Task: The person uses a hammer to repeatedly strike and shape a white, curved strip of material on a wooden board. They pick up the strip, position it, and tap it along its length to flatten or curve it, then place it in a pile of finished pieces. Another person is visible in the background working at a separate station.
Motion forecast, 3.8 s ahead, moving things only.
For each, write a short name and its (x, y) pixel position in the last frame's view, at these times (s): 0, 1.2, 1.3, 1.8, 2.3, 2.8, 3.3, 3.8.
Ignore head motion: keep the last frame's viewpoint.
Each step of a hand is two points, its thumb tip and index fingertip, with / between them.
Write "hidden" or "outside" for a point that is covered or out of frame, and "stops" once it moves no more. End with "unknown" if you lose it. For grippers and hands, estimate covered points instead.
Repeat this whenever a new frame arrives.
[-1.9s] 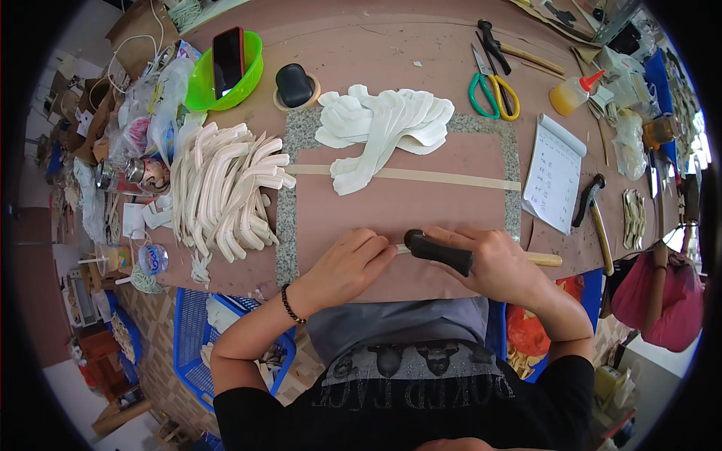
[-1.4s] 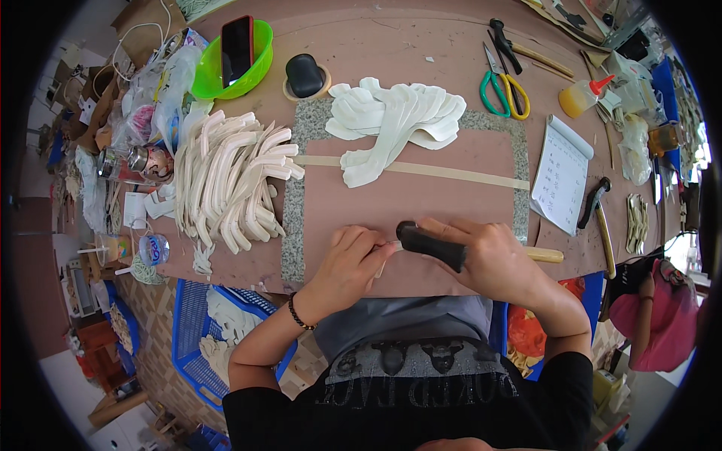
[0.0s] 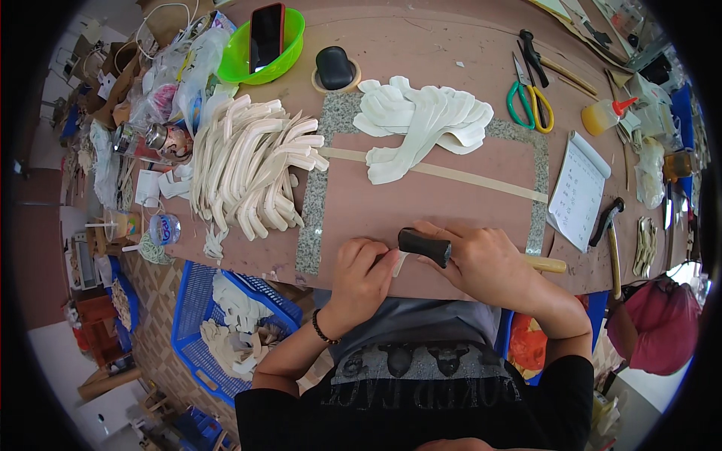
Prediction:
black-headed hammer with wooden handle: (435, 247) (439, 247) (440, 251) (435, 251) (419, 267) (473, 216) (505, 189) (508, 183)
white curved strip: (400, 258) (404, 256) (402, 255) (397, 261) (419, 256) (442, 251) (438, 274) (299, 200)
left hand: (391, 267)/(392, 251) (391, 273)/(398, 259) (392, 276)/(400, 259) (392, 280)/(391, 264) (403, 295)/(396, 276) (415, 275)/(411, 260) (397, 259)/(385, 250) (286, 223)/(276, 219)
right hand: (428, 259)/(421, 227) (436, 259)/(422, 228) (436, 260)/(421, 228) (434, 262)/(415, 232) (419, 273)/(397, 242) (459, 233)/(458, 209) (498, 207)/(503, 206) (501, 199)/(504, 202)

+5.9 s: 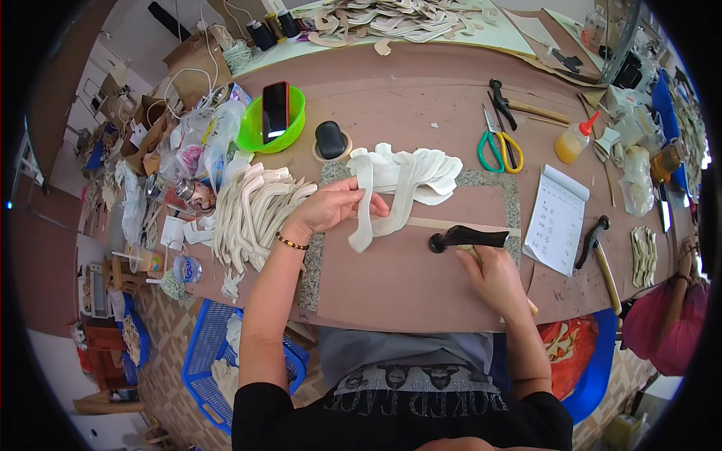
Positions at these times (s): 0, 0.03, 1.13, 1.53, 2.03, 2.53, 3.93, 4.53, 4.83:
black-headed hammer with wooden handle: (468, 239) (469, 239) (483, 266) (480, 258) (473, 258) (471, 269) (467, 278) (460, 275) (455, 281)
white curved strip: (364, 201) (366, 200) (385, 275) (394, 277) (383, 282) (433, 282) (429, 279) (419, 287) (416, 288)
left hand: (360, 189)/(377, 193) (360, 191)/(377, 196) (435, 277)/(438, 258) (438, 279)/(440, 263) (431, 289)/(434, 272) (415, 296)/(422, 283) (412, 305)/(418, 281) (398, 312)/(407, 291) (391, 312)/(401, 293)
right hand: (459, 252)/(470, 258) (459, 253)/(470, 259) (469, 278)/(472, 253) (468, 272)/(467, 239) (474, 271)/(463, 233) (474, 288)/(459, 247) (469, 289)/(456, 252) (460, 295)/(445, 256) (454, 299)/(440, 261)

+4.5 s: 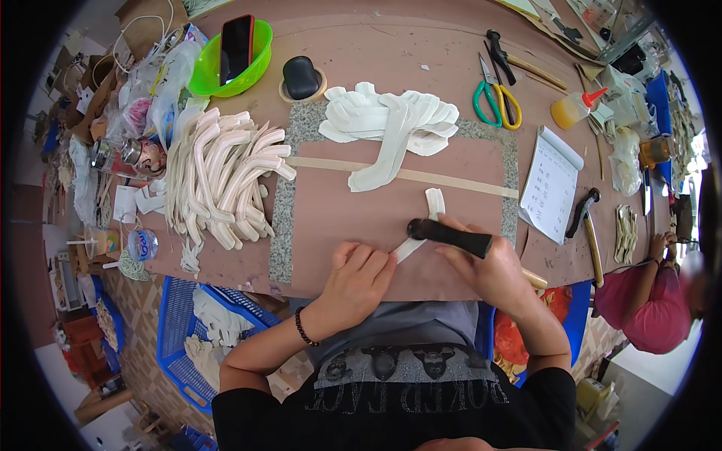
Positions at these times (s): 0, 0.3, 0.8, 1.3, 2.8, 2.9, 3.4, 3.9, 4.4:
black-headed hammer with wooden handle: (456, 238) (450, 245) (467, 248) (461, 253) (432, 267) (435, 267) (422, 258) (444, 242) (479, 245)
white curved strip: (405, 249) (402, 251) (425, 240) (426, 243) (422, 222) (422, 220) (420, 217) (410, 244) (379, 267)
left hand: (383, 278)/(393, 254) (376, 279)/(387, 257) (400, 267)/(408, 255) (395, 280)/(407, 259) (375, 278)/(379, 266) (376, 276)/(380, 265) (385, 287)/(389, 274) (378, 255)/(376, 236) (418, 229)/(432, 215)
right hand: (454, 261)/(440, 216) (447, 265)/(434, 222) (464, 262)/(456, 216) (465, 269)/(451, 226) (446, 279)/(415, 239) (445, 281)/(413, 239) (431, 272)/(399, 233) (449, 257)/(428, 217) (465, 261)/(467, 227)

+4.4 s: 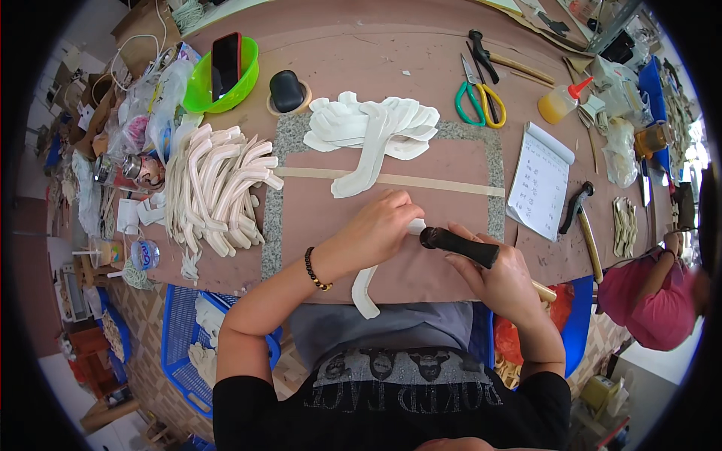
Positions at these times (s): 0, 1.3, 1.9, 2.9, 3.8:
black-headed hammer with wooden handle: (464, 246) (455, 231) (443, 224) (430, 222) (424, 226)
white curved strip: (368, 271) (362, 279) (359, 292) (380, 258) (392, 236)
left hand: (405, 232)/(418, 218) (390, 246)/(405, 229) (389, 242)/(395, 232) (385, 243)/(388, 230) (385, 250)/(388, 236)
right hand: (450, 262)/(452, 228) (449, 244)/(443, 207) (442, 238)/(432, 203) (424, 235)/(419, 202) (420, 237)/(412, 204)

